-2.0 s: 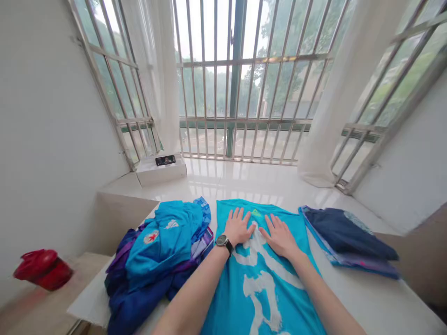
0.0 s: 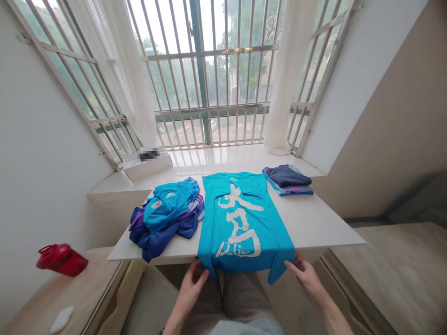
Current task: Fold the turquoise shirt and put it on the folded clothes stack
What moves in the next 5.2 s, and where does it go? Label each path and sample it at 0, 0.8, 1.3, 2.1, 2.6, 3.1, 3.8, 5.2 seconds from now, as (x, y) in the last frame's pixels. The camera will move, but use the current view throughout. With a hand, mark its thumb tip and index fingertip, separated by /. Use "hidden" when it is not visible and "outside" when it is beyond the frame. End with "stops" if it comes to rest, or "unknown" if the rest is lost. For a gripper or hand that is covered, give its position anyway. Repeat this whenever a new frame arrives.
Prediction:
turquoise shirt with white calligraphy: (242, 223) (242, 241) (242, 234) (242, 223) (243, 221) stops
left hand: (209, 268)/(206, 261) (211, 307)/(210, 303) unknown
right hand: (286, 258)/(282, 254) (290, 306)/(289, 311) unknown

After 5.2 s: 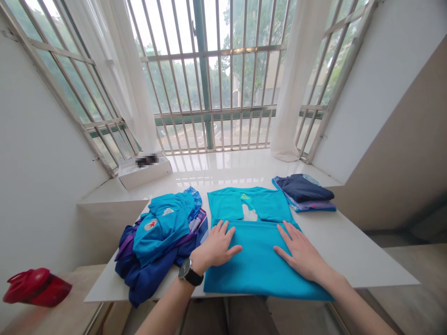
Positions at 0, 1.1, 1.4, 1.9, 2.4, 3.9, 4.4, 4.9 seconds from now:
turquoise shirt with white calligraphy: (257, 244) (253, 238) (249, 236) (249, 235) (249, 236) (258, 239) (262, 253) (266, 251)
left hand: (241, 247)/(237, 227) (211, 193)/(211, 191) (214, 192)/(216, 189) (217, 193)/(221, 191) (218, 196)/(221, 195) (214, 283)/(222, 264) (212, 307)/(221, 290) (209, 255)/(212, 259)
right hand: (275, 247)/(277, 226) (226, 195)/(225, 197) (222, 197)/(220, 199) (222, 198)/(219, 200) (220, 201)/(219, 200) unknown

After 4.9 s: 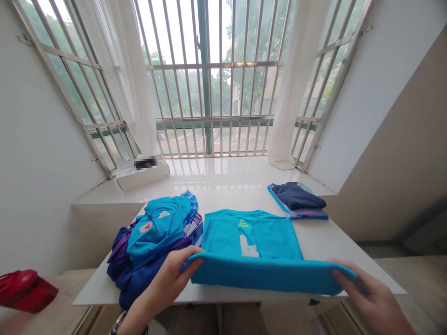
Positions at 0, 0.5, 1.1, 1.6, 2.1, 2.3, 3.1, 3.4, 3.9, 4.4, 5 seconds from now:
turquoise shirt with white calligraphy: (257, 256) (252, 237) (252, 237) (255, 235) stops
left hand: (202, 258)/(205, 262) (214, 208)/(209, 215) (214, 211)/(210, 215) (217, 209)/(215, 213) (205, 203)/(206, 208) (204, 209)/(203, 212) (210, 219)/(211, 215) (210, 214)/(213, 211) (216, 205)/(216, 219) (218, 228)/(216, 219) (209, 225)/(212, 223)
right hand: (332, 273)/(324, 265) (279, 213)/(281, 219) (277, 212)/(282, 216) (217, 211)/(213, 203) (225, 211)/(224, 211) (229, 208)/(229, 209) (228, 208)/(229, 209) (226, 210)/(226, 210) (223, 213)/(222, 212) (223, 214)/(220, 211) (219, 216)/(216, 209)

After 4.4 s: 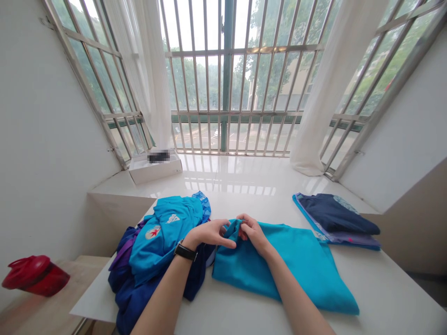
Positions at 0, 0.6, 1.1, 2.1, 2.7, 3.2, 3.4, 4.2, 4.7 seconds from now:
turquoise shirt with white calligraphy: (288, 264) (287, 263) (286, 262) (271, 251) (272, 251) (257, 241) (257, 239) (258, 243) (257, 243)
left hand: (235, 246)/(232, 232) (223, 238)/(226, 235) (217, 220)/(219, 219) (242, 233)/(243, 216) (254, 228)/(249, 212) (284, 290)/(282, 276) (289, 307)/(280, 273) (293, 308)/(277, 266) (268, 262)/(268, 262)
right hand: (241, 228)/(237, 223) (235, 228)/(231, 218) (232, 234)/(229, 225) (289, 276)/(291, 262) (264, 292)/(265, 268) (289, 302)/(281, 283) (307, 303)/(290, 279) (302, 274)/(294, 267) (292, 301)/(290, 288)

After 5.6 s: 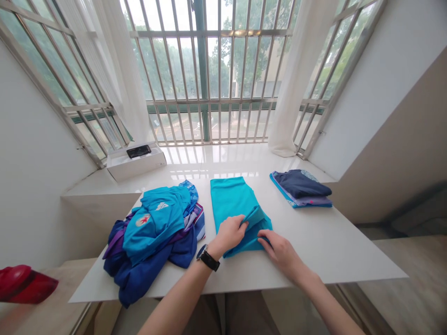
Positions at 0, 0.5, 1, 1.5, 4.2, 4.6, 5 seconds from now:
turquoise shirt with white calligraphy: (239, 210) (238, 209) (240, 212) (241, 212) (250, 240) (250, 240) (250, 237)
left hand: (246, 222)/(245, 228) (251, 234)/(253, 230) (248, 247)/(261, 235) (264, 266)/(263, 243) (238, 268)/(236, 276) (237, 251)/(232, 262) (234, 247)/(231, 258)
right hand: (261, 239)/(258, 240) (257, 231)/(256, 232) (276, 236)/(273, 234) (253, 241)/(251, 224) unknown

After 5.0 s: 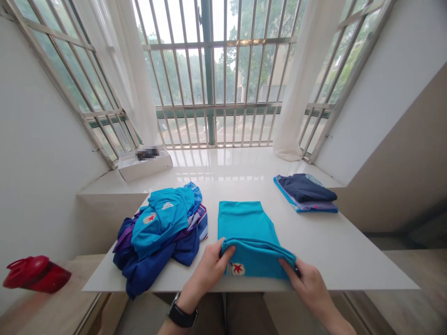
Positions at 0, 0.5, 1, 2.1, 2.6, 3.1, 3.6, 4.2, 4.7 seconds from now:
left hand: (234, 247)/(232, 258) (228, 244)/(222, 255) (226, 244)/(219, 258) (227, 246)/(229, 243) (226, 245)/(229, 242) (224, 243)/(227, 244) (224, 242)/(227, 244) (223, 242)/(227, 243) (244, 257)/(243, 237)
right hand: (280, 260)/(278, 265) (273, 248)/(276, 261) (273, 248)/(279, 263) (270, 246)/(270, 246) (271, 241)/(272, 245) (270, 238)/(272, 245) stops

